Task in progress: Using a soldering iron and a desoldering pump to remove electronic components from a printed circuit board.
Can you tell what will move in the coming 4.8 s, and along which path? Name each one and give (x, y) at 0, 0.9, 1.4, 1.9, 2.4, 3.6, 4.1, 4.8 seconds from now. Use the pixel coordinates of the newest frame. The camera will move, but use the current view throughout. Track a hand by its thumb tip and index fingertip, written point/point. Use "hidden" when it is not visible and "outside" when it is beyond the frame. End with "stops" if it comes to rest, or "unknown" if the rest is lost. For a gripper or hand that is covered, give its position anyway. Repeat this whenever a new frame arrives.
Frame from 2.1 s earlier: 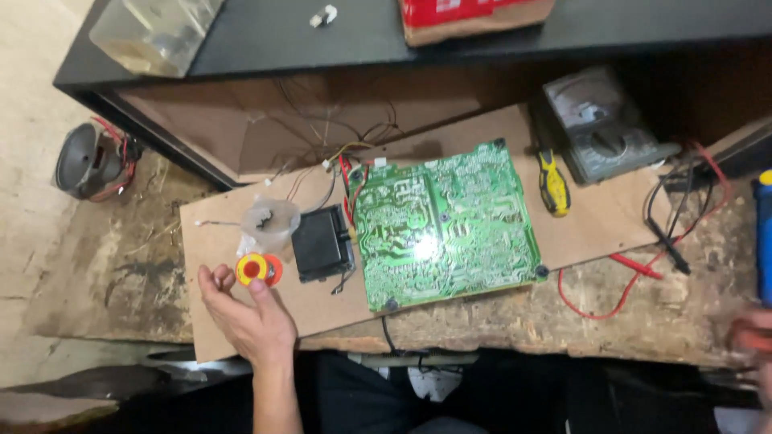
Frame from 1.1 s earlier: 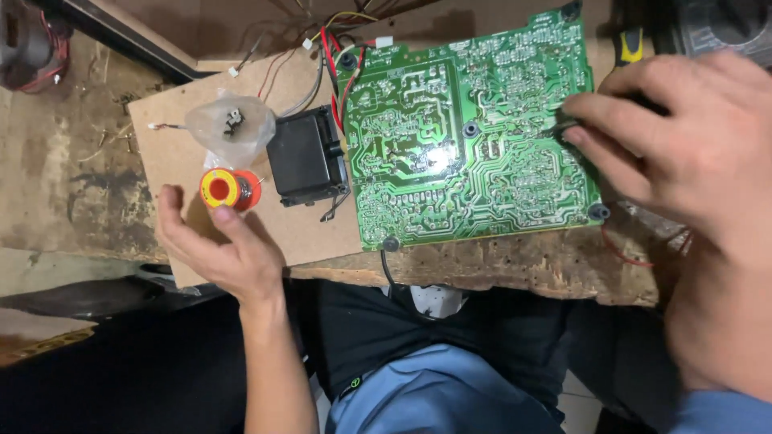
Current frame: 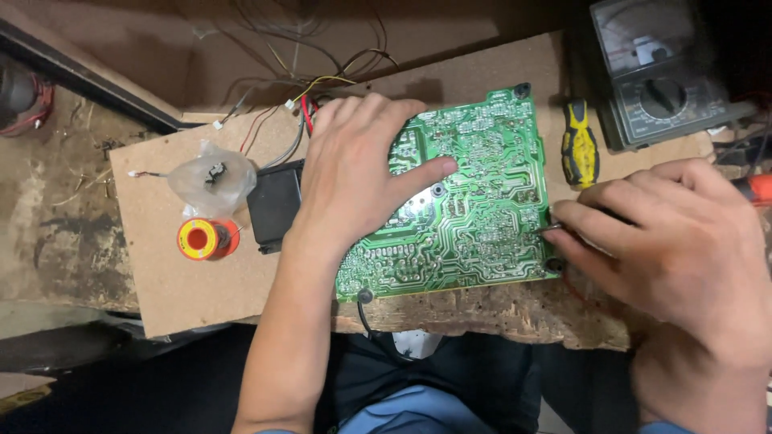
orange and black utility knife: (663, 207) (681, 216) (674, 214) (676, 217) (674, 221) (752, 240) (769, 236) outside
left hand: (456, 163)/(423, 106) (462, 166)/(428, 110) (461, 162)/(427, 107) (461, 163)/(427, 105) (462, 163)/(428, 106) (454, 175)/(420, 112) (452, 177)/(420, 118) (463, 179)/(423, 114)
right hand: (546, 221)/(567, 210) (558, 223)/(586, 230) (553, 222)/(579, 226) (556, 226)/(578, 231) (554, 234)/(572, 230) (585, 238)/(575, 237) (674, 191)/(694, 180) (671, 258)/(712, 238)

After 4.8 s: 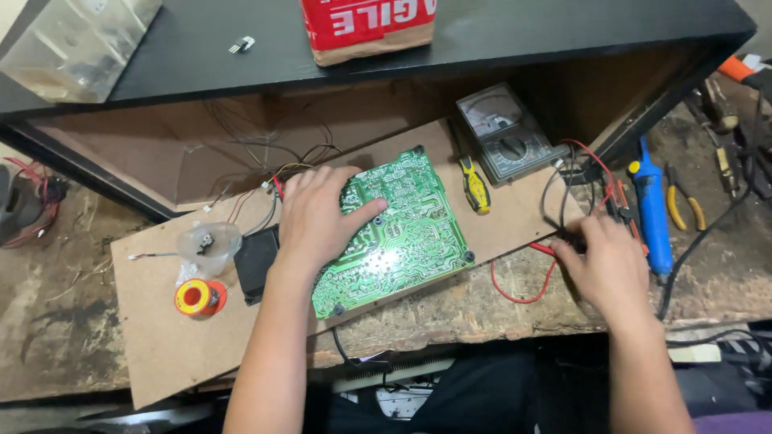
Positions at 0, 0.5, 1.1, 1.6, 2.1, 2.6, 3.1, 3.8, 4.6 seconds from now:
red multimeter probe: (544, 250) (607, 261) (511, 370) outside (376, 270) (422, 289) stops
black multimeter probe: (571, 237) (640, 269) (590, 397) (549, 296) (511, 204) (496, 213) stops
left hand: (389, 201)/(359, 169) (386, 201)/(359, 170) (526, 433)/(506, 349) (444, 407)/(402, 412) (404, 257)/(387, 228) (446, 265)/(436, 255) (440, 264)/(431, 251) stops
right hand: (553, 245)/(573, 227) (636, 275)/(648, 275) (559, 410)/(552, 390) (692, 289)/(687, 302) (484, 211)/(480, 204) (468, 221)/(465, 222) (463, 223)/(460, 223) stops

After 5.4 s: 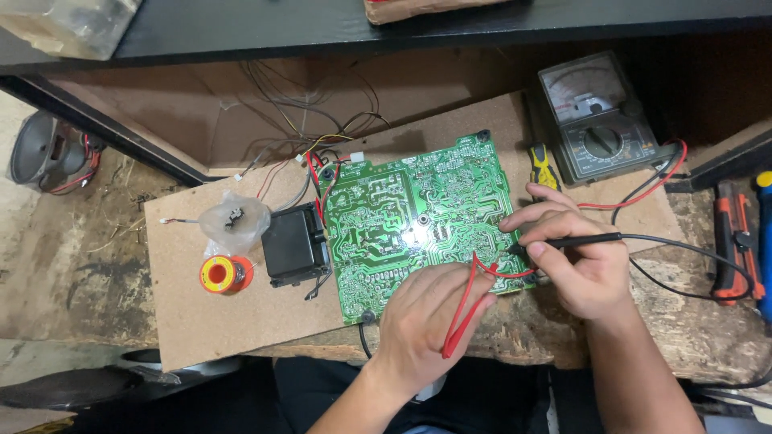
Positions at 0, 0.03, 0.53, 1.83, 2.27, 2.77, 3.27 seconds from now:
red multimeter probe: (463, 324) (463, 324) (462, 327) (459, 334) (448, 336) (452, 331) (644, 382)
black multimeter probe: (572, 241) (571, 241) (572, 242) (573, 248) (570, 258) (568, 263) hidden
left hand: (492, 294)/(488, 282) (493, 294)/(488, 282) (492, 297)/(489, 285) (492, 307)/(489, 299) (481, 305)/(475, 298) (487, 305)/(481, 296) outside/(611, 379)
right hand: (529, 243)/(525, 244) (529, 243)/(525, 244) (528, 243)/(526, 243) (526, 252)/(522, 249) (524, 259)/(518, 259) (527, 259)/(521, 261) (743, 423)/outside

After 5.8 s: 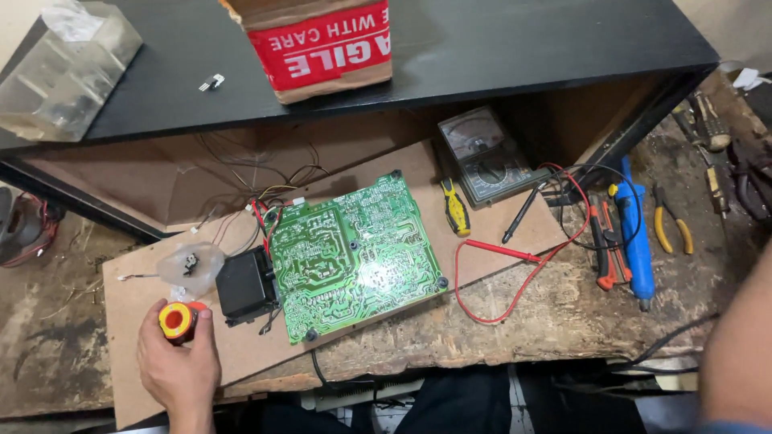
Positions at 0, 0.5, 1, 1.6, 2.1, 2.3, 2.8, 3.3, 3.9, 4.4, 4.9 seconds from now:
yellow and orange solder spool: (180, 321) (180, 317) (248, 354) (399, 382) (374, 337) (370, 298) (381, 287) (385, 286) (387, 285) stops
orange-handled soldering iron: hidden hidden hidden (432, 356) (529, 322) (550, 302) (541, 270) (528, 269) (527, 265) (521, 278) (515, 286)
left hand: (203, 316)/(160, 303) (202, 320)/(156, 306) (281, 355)/(231, 340) (418, 389)/(378, 354) (390, 337)/(361, 322) (375, 307)/(353, 286) (385, 299)/(362, 278) (383, 298)/(367, 274) (384, 297)/(368, 272) stops

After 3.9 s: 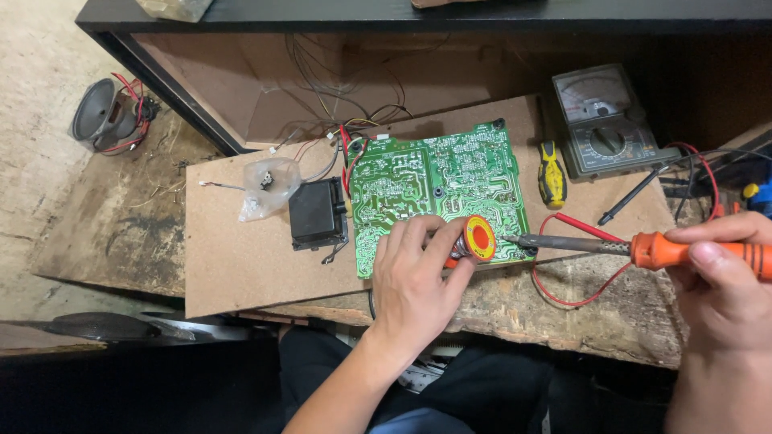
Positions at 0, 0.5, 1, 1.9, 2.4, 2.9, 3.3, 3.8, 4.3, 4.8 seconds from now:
yellow and orange solder spool: (474, 240) (478, 239) (480, 238) (276, 234) (262, 234) stops
orange-handled soldering iron: (651, 251) (643, 264) (638, 270) (761, 258) outside outside outside outside (550, 370) (676, 262)
blue and yellow desoldering pump: (760, 198) (760, 198) (760, 198) (760, 198) outside (626, 279) (508, 317) (517, 399) (416, 385) (373, 205)
left hand: (470, 252)/(459, 221) (468, 251)/(461, 220) (471, 250)/(466, 219) (306, 236)/(276, 227) (282, 240)/(240, 217) (480, 350)/(468, 287) (551, 358)/(528, 346) (501, 418)/(501, 382) (509, 399)/(496, 402) (400, 261)/(427, 204)
right hand: (698, 247)/(680, 238) (676, 288)/(662, 252) (670, 305)/(653, 269) unknown

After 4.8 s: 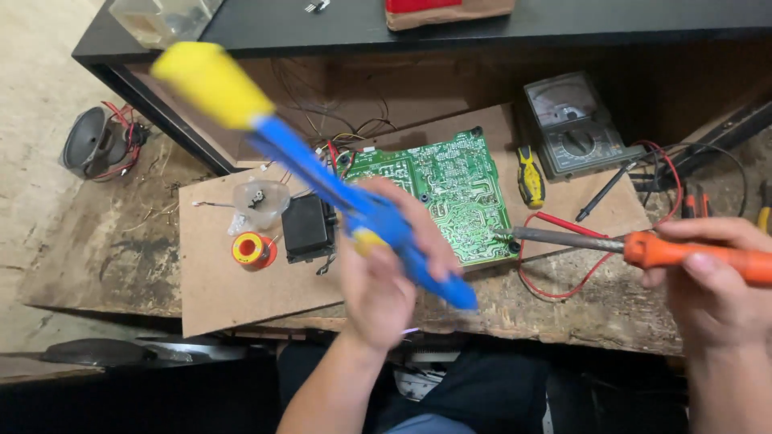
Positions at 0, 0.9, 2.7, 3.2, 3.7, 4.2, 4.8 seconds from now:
orange-handled soldering iron: (644, 250) (621, 238) (638, 244) (693, 254) (737, 262) (624, 227) (622, 225)
blue and yellow desoldering pump: (362, 211) (341, 208) (363, 249) (316, 329) (328, 266) stops
left hand: (388, 256)/(410, 206) (337, 239)/(354, 171) (376, 273)/(378, 213) (395, 337)/(350, 282) (377, 272)/(336, 244) (375, 265)/(339, 234) (377, 264)/(337, 230)
right hand: (687, 260)/(672, 228) (661, 231)/(643, 218) (681, 251)/(657, 225) unknown

